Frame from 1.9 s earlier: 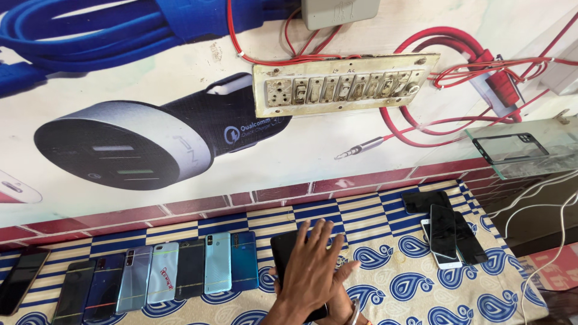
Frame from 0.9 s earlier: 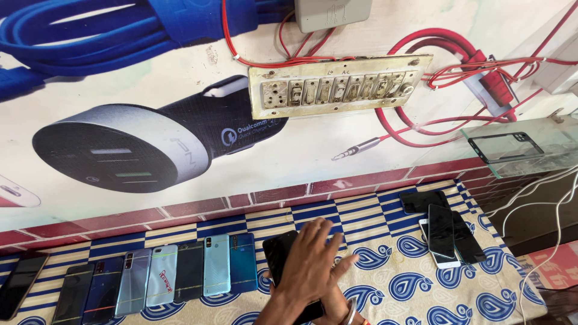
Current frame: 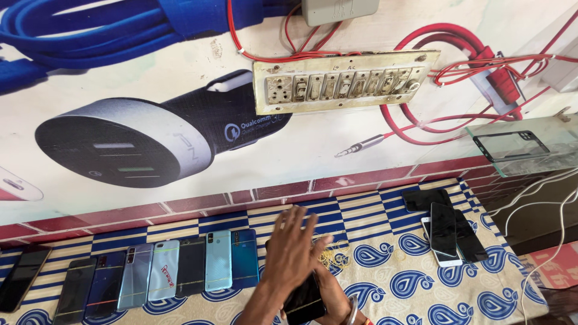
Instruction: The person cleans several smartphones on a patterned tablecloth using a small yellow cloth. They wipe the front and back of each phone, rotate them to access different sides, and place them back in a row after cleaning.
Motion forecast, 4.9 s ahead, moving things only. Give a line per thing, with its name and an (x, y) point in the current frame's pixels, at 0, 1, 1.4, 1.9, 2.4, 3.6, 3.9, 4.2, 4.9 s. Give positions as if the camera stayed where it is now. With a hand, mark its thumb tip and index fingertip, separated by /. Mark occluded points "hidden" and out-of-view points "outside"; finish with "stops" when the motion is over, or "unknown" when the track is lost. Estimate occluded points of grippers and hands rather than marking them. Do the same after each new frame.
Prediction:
black smartphone: (296, 284) (301, 297) (311, 290) (322, 284) (320, 288) (319, 280) (318, 280) (316, 278) (304, 291)
left hand: (329, 236)/(311, 216) (308, 225)/(304, 230) (283, 223)/(279, 230) (311, 242)/(310, 238) (326, 253)/(316, 234) (288, 256)/(283, 247) (287, 260)/(285, 255) (279, 258)/(282, 246) (298, 250)/(279, 243)
right hand: (311, 254)/(284, 262) (310, 264)/(281, 284) (319, 264)/(293, 282) (333, 258)/(306, 271) (331, 265)/(303, 276) (335, 256)/(303, 260) (331, 256)/(299, 260) (337, 251)/(296, 258) (316, 259)/(282, 276)

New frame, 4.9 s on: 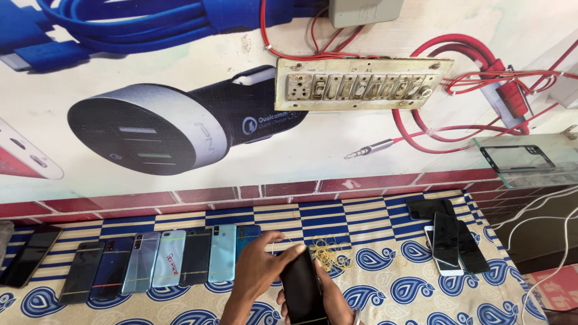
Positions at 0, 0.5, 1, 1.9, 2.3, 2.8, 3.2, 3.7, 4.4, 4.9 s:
black smartphone: (303, 289) (297, 293) (294, 294) (299, 276) (302, 274) (308, 270) (310, 270) (306, 274) (291, 285) (287, 292)
yellow rubber band: (283, 242) hidden hidden (294, 257) (296, 250) (304, 242) (300, 246) (297, 249) (281, 251) hidden
left hand: (301, 247)/(282, 240) (303, 257)/(284, 264) (298, 256)/(283, 267) (255, 245)/(259, 259) (253, 258)/(256, 253) (263, 255)/(247, 224) (257, 249)/(253, 229) (247, 227)/(266, 221) (298, 258)/(277, 241) (310, 264)/(281, 260)
right hand: (317, 259)/(283, 273) (303, 268)/(280, 279) (289, 279)/(288, 281) (313, 255)/(285, 264) (320, 254)/(287, 256) (330, 249)/(295, 244) (334, 249)/(295, 251) (326, 253)/(291, 245) (293, 280)/(281, 278) (281, 295)/(279, 287)

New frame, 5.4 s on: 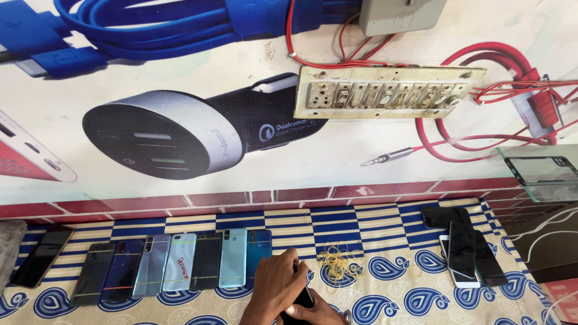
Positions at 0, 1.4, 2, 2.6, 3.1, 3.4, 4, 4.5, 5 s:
black smartphone: (298, 301) (301, 295) (309, 292) stops
yellow rubber band: hidden (296, 268) (306, 264) (309, 262) stops
left hand: (306, 265)/(295, 272) (284, 254)/(291, 258) (290, 274)/(291, 246) (293, 272)/(293, 246) (292, 265)/(295, 250) (292, 264)/(295, 249) (290, 264)/(296, 253) stops
right hand: (284, 302)/(289, 285) (318, 262)/(274, 282) (327, 264)/(287, 273) (331, 260)/(291, 275) (336, 260)/(310, 265) (338, 262)/(312, 263) (339, 264)/(315, 266) (335, 261)/(310, 265) (334, 261)/(305, 269)

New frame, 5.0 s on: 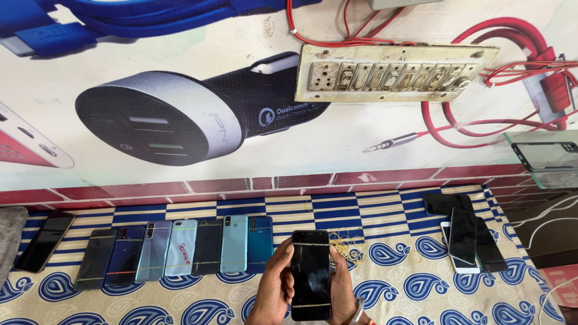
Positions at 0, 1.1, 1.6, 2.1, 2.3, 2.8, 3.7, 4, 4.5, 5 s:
left hand: (289, 248)/(296, 242) (293, 251)/(299, 242) (294, 248)/(300, 241) (291, 249)/(297, 241) (289, 248)/(297, 241) (291, 246)/(296, 241) (286, 250)/(289, 246) (289, 251)/(294, 247) (313, 266)/(310, 249) (317, 272)/(309, 252)
right hand: (335, 247)/(306, 254) (337, 245)/(308, 255) (336, 245)/(308, 253) (333, 246)/(299, 259) (333, 248)/(298, 261) (334, 245)/(300, 264) (321, 245)/(291, 266) (317, 245)/(291, 266) (316, 247)/(301, 262) (313, 251)/(299, 259)

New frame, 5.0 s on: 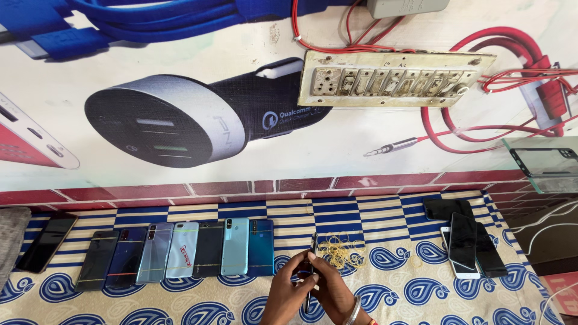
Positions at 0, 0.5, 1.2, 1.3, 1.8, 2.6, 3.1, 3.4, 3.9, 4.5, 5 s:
black smartphone: (310, 271) (310, 265) (310, 264) (310, 262) (312, 258) (307, 259) (296, 262) (295, 262) (289, 245) stops
yellow rubber band: hidden hidden hidden hidden (322, 232) (313, 232) (301, 237) (295, 237) (286, 225) stops
left hand: (317, 276)/(309, 256) (315, 278)/(309, 256) (315, 285)/(303, 264) (317, 284)/(302, 264) (326, 287)/(289, 251) (318, 282)/(295, 253) (292, 285)/(287, 268) (292, 286)/(287, 271) (290, 259)/(283, 251) (287, 257)/(294, 262) (278, 265)/(286, 269)
right hand: (313, 255)/(299, 263) (313, 254)/(300, 263) (319, 250)/(308, 252) (320, 251)/(309, 250) (334, 245)/(304, 246) (323, 248)/(303, 252) (313, 263)/(311, 253) (311, 270)/(308, 262) (306, 269)/(303, 260) (305, 272)/(304, 265) (301, 271)/(304, 266)

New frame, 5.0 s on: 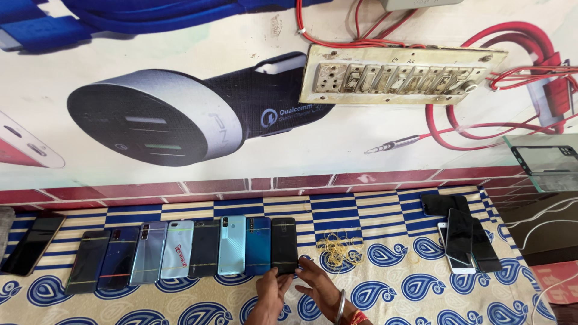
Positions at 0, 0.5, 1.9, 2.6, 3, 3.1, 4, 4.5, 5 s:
yellow rubber band: hidden hidden hidden hidden hidden hidden (324, 263) (328, 270) (339, 265)
left hand: (275, 261)/(283, 265) (283, 258)/(285, 261) (283, 260)/(287, 262) (300, 264)/(304, 267) (313, 282)/(308, 269) (308, 278)/(303, 264) (304, 281)/(306, 274) (322, 275)/(323, 262) (335, 267)/(334, 263)
right hand: (299, 268)/(301, 262) (299, 268)/(301, 261) (299, 274)/(297, 270) (332, 273)/(334, 267) (329, 272)/(332, 262) (328, 271)/(332, 263) (324, 264)/(324, 265) (330, 267)/(325, 264) (340, 261)/(336, 266)

